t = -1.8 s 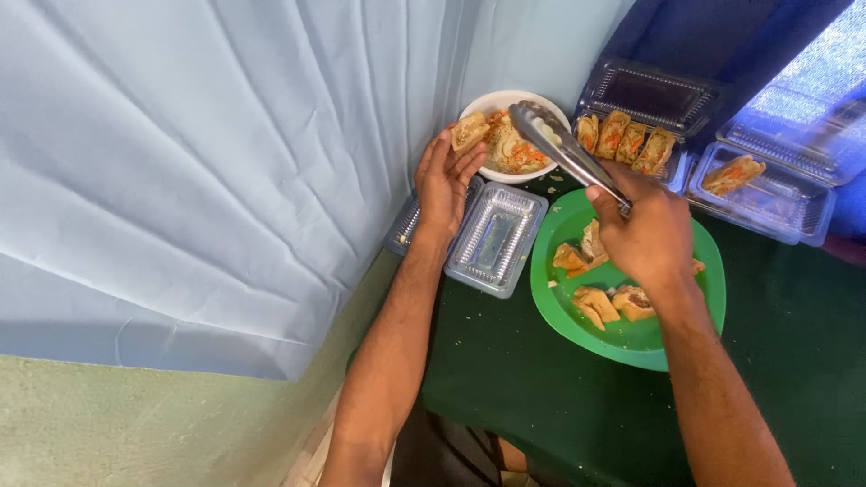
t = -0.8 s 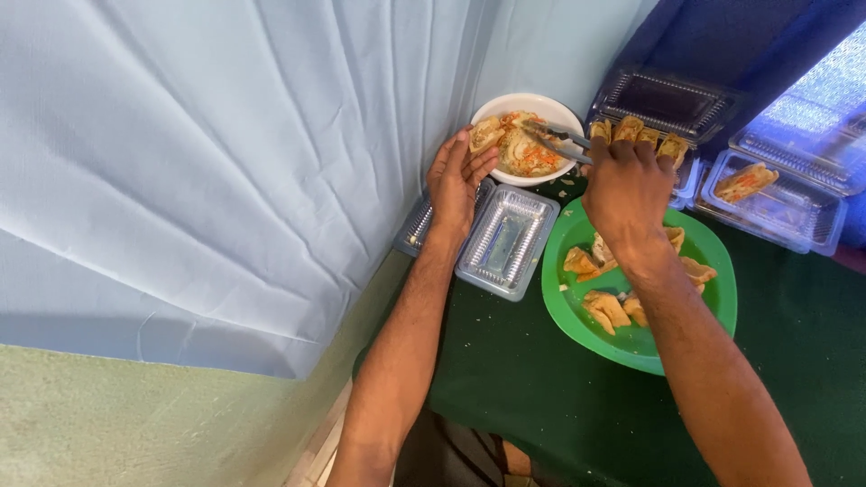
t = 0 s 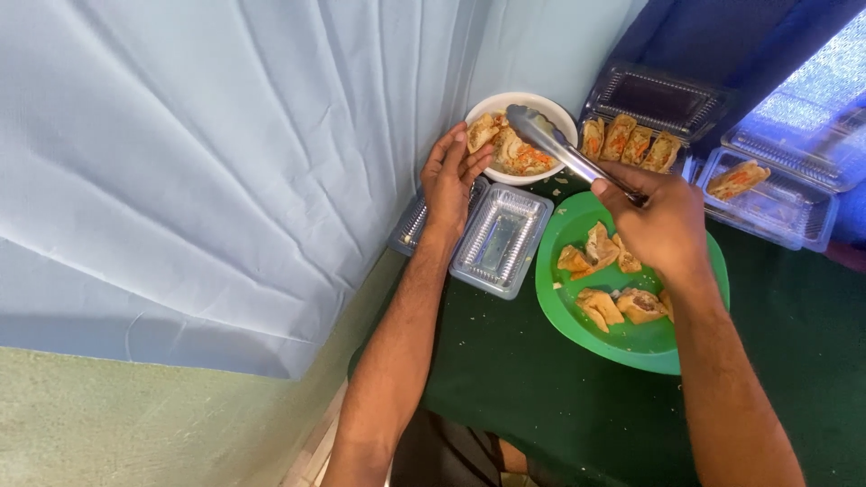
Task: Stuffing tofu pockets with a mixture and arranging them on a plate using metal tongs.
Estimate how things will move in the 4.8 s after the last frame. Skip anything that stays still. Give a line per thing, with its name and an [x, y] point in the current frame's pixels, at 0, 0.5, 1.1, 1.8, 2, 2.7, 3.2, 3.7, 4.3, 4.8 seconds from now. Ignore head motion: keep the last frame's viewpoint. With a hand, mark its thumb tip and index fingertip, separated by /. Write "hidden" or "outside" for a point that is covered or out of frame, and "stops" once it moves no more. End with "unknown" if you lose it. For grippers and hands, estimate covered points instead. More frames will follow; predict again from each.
metal tongs: [571, 154] [547, 162] [549, 161] [583, 150] [581, 147] [578, 146] [558, 163] [579, 150] [573, 146] [569, 143]
right hand: [599, 184]/[598, 167] [567, 199]/[571, 181] [571, 194]/[576, 184] [601, 174]/[614, 150] [602, 173]/[609, 147] [600, 174]/[608, 149] [579, 186]/[582, 167] [593, 183]/[602, 162] [589, 168]/[603, 143] [587, 162]/[599, 142]

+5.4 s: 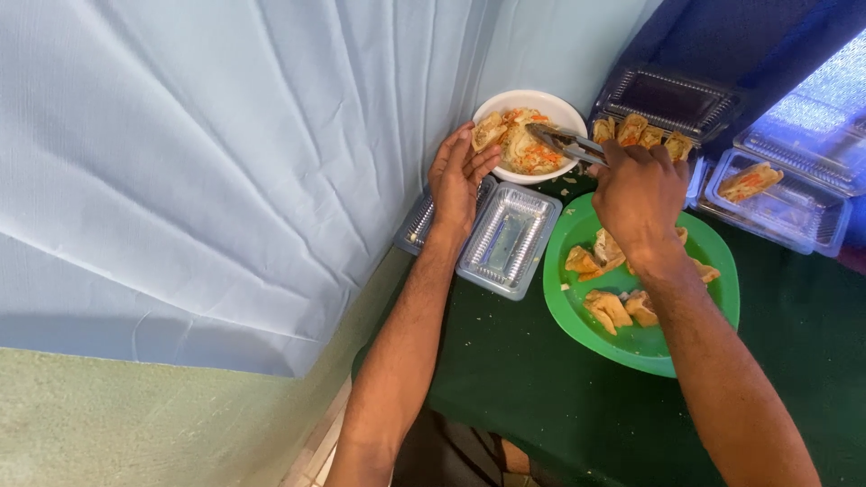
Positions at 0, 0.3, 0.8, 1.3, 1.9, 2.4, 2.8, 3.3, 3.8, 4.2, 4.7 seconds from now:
metal tongs: [579, 146] [585, 143] [562, 151] [589, 146] [585, 150] [581, 144] [582, 150] [586, 150] stops
right hand: [601, 167]/[609, 146] [608, 163]/[620, 142] [586, 172]/[591, 152] [606, 174]/[616, 154] [599, 173]/[616, 150] [615, 158]/[610, 145] [599, 176]/[606, 160] [611, 170]/[608, 164] [611, 171]/[624, 149] [596, 169]/[614, 144] [609, 170]/[623, 152]

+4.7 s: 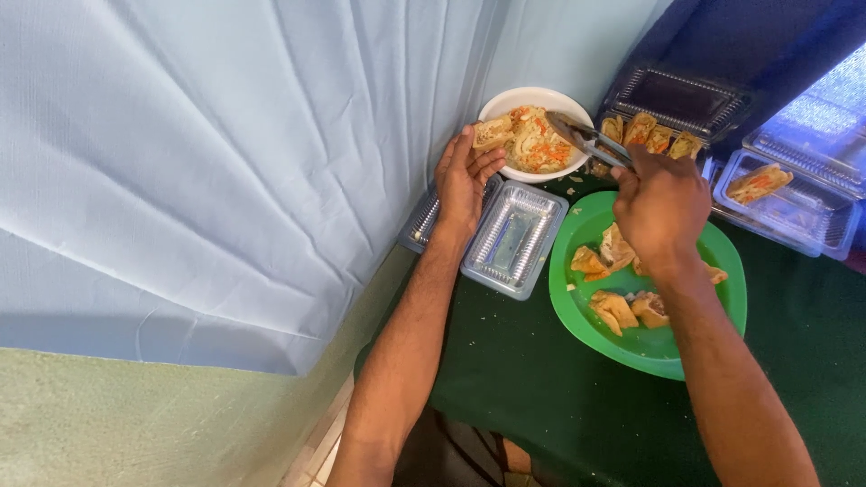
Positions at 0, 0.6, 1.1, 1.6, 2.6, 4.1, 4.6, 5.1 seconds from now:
metal tongs: [597, 145] [575, 161] [571, 168] [597, 153] [655, 196] [655, 202] stops
right hand: [616, 169]/[631, 152] [607, 186]/[612, 165] [601, 192]/[604, 171] [620, 194]/[623, 173] [660, 248]/[696, 220] [651, 252]/[696, 226] [661, 251]/[698, 226] [661, 253]/[696, 230]

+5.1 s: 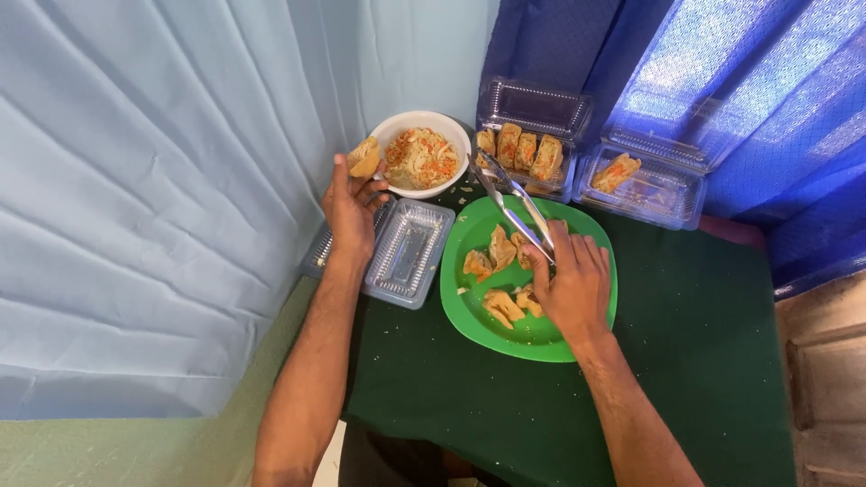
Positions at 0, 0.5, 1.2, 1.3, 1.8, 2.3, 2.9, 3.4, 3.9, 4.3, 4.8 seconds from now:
left hand: [339, 153]/[363, 164] [349, 155]/[372, 164] [348, 156]/[370, 159] [347, 155]/[369, 158] [346, 156]/[367, 155] [349, 157]/[364, 152] [359, 158]/[359, 150] [364, 161]/[350, 147] [363, 160]/[362, 150] [360, 159]/[362, 150] [354, 161]/[362, 149]

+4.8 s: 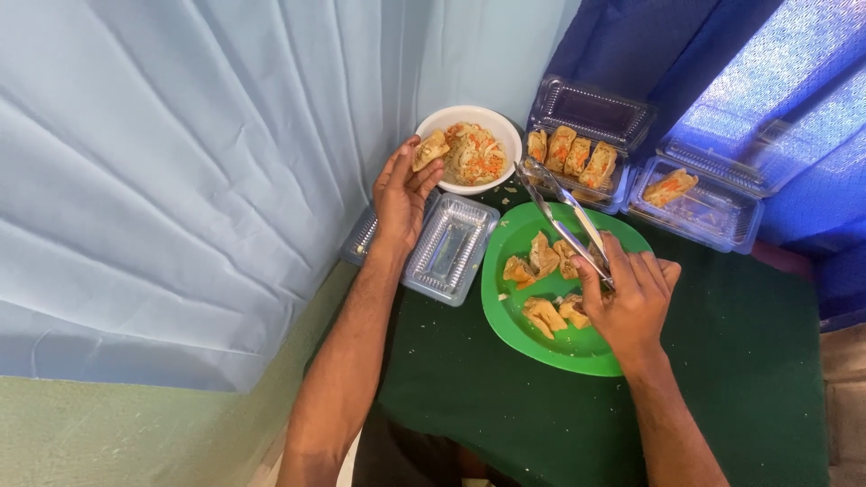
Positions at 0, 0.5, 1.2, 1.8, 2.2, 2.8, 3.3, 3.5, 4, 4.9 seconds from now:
metal tongs: [566, 221] [563, 218] [524, 187] [499, 165] [507, 160] [489, 172] [526, 173] [519, 174] [511, 163] [497, 182]
fried tofu pocket: [430, 150] [418, 143] [412, 141] [412, 143] [415, 143] [419, 152] [418, 146] [416, 146] [418, 146] [423, 149]
left hand: [408, 148]/[414, 137] [424, 158]/[408, 135] [417, 153]/[403, 136] [418, 155]/[404, 136] [420, 156]/[405, 134] [429, 163]/[414, 134] [425, 157]/[409, 132] [425, 157]/[410, 133] [425, 157]/[411, 132] [432, 162]/[415, 134]
right hand: [575, 258]/[602, 238] [574, 258]/[598, 236] [533, 215]/[557, 194] [504, 180]/[526, 161] [513, 181]/[531, 168] [506, 202]/[517, 190] [538, 192]/[546, 179] [525, 195]/[545, 177] [518, 181]/[540, 161] [520, 209]/[528, 201]

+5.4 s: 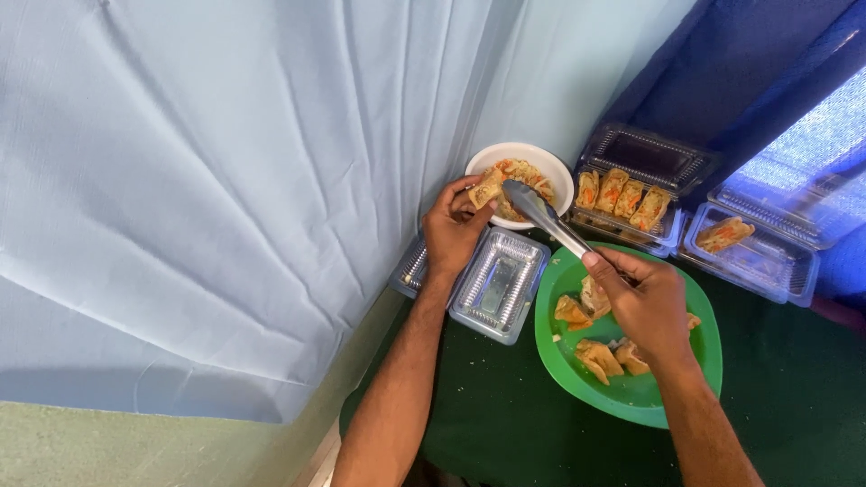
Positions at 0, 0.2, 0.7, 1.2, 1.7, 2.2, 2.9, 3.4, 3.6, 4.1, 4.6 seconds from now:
metal tongs: [559, 230] [552, 230] [559, 227] [614, 243] [622, 261] [620, 265] stops
left hand: [498, 204]/[480, 175] [497, 205]/[482, 178] [499, 204]/[482, 180] [499, 202]/[482, 179] [503, 197]/[477, 165] [508, 201]/[497, 182] stops
right hand: [587, 259]/[592, 251] [590, 261]/[590, 258] [597, 250]/[589, 292] [626, 291]/[650, 265] [627, 300]/[659, 281] [624, 305]/[658, 284] [627, 306]/[660, 288] [623, 304]/[656, 287] stops

